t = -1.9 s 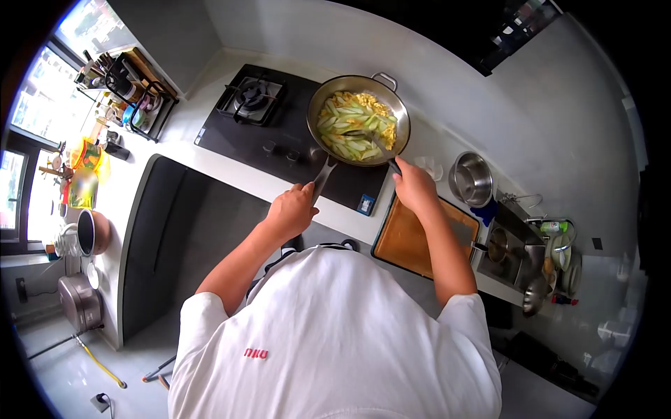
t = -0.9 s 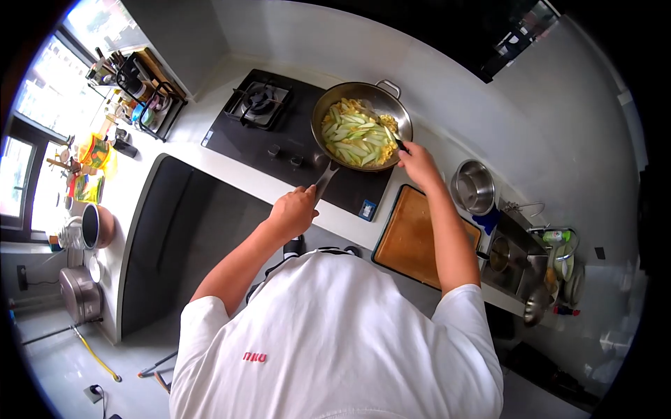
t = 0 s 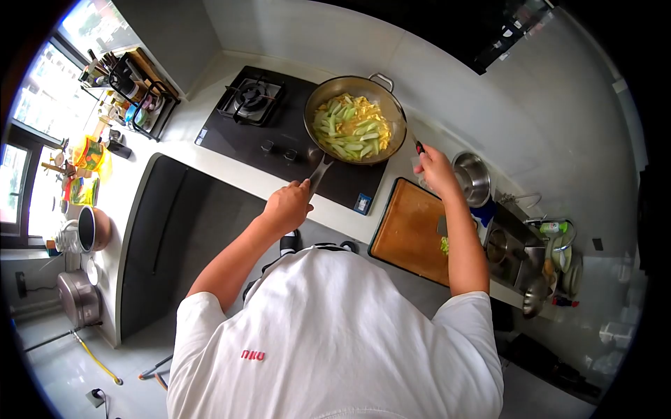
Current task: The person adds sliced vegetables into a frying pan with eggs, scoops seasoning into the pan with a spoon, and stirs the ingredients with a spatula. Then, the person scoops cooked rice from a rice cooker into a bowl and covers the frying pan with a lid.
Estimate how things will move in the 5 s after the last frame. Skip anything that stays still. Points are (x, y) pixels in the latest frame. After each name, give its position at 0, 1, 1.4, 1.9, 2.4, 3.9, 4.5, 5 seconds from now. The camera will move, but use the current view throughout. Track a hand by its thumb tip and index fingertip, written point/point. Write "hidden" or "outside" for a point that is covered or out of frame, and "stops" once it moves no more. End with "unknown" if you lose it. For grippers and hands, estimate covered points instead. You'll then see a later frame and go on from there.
metal spatula with black handle: (415, 140) (373, 139) (366, 133) (370, 126) (372, 125) (383, 150) (391, 159) (464, 185)
right hand: (421, 153)/(416, 149) (389, 161)/(386, 155) (382, 156)/(378, 141) (383, 148)/(382, 136) (383, 142)/(381, 129) (400, 169)/(396, 157) (411, 187)/(410, 171) (458, 212)/(465, 206)

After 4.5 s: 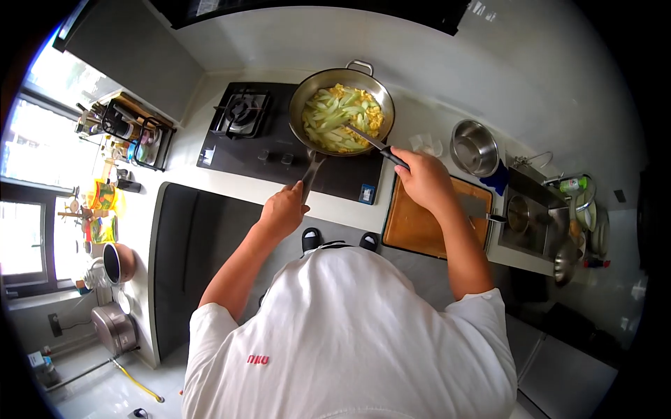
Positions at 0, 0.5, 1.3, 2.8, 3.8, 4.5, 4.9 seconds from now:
metal spatula with black handle: (375, 144) (463, 155) (473, 176) stops
domed steel pan lid: (565, 263) (565, 263) (565, 263) (559, 263) (458, 190) (338, 113) (336, 114)
left hand: (304, 208)/(298, 182) (306, 208)/(300, 182) (366, 213)/(359, 213) (482, 263)/(476, 257) (370, 245)/(367, 234) (297, 230)/(292, 222) (291, 214)/(288, 207)
right hand: (399, 169)/(396, 152) (463, 185)/(470, 178) (469, 210)/(479, 206) (571, 264)/(570, 262) (495, 170)/(492, 175) (338, 80)/(341, 89) (336, 82)/(339, 92)

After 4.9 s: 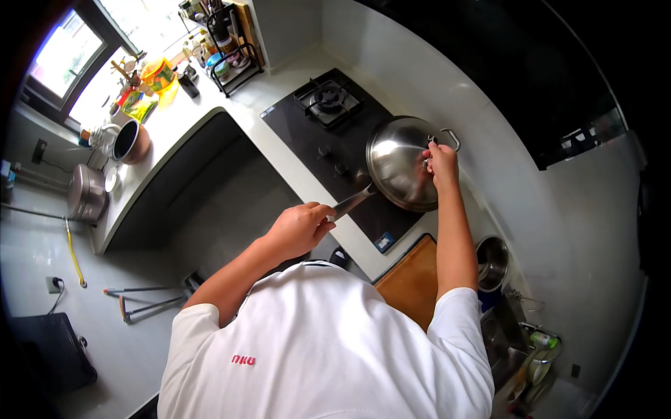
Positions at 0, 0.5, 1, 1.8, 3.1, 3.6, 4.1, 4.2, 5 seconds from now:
left hand: (330, 225)/(331, 217) (281, 214)/(270, 214) (237, 249)/(252, 241) (238, 240)/(243, 237) (295, 237)/(299, 237) (312, 225)/(319, 219) (324, 230)/(332, 207) stops
right hand: (430, 141)/(426, 150) (386, 258)/(391, 261) (340, 328)/(343, 311) (327, 318)/(331, 305) (343, 320)/(346, 309) stops

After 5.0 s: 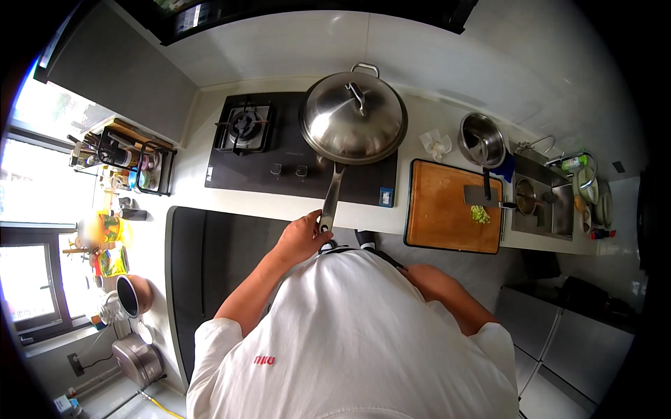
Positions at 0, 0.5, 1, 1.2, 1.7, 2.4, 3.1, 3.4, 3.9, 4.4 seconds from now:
left hand: (329, 235)/(321, 213) (331, 236)/(321, 213) (330, 235)/(320, 209) (331, 235)/(321, 204) stops
right hand: (406, 288)/(399, 274) (406, 287)/(400, 273) (406, 288)/(403, 276) (407, 289)/(402, 275) (404, 235)/(410, 233) (394, 231)/(402, 236) (389, 228)/(399, 234) (389, 228)/(399, 233) (379, 220)/(396, 229) (367, 215)/(386, 222)

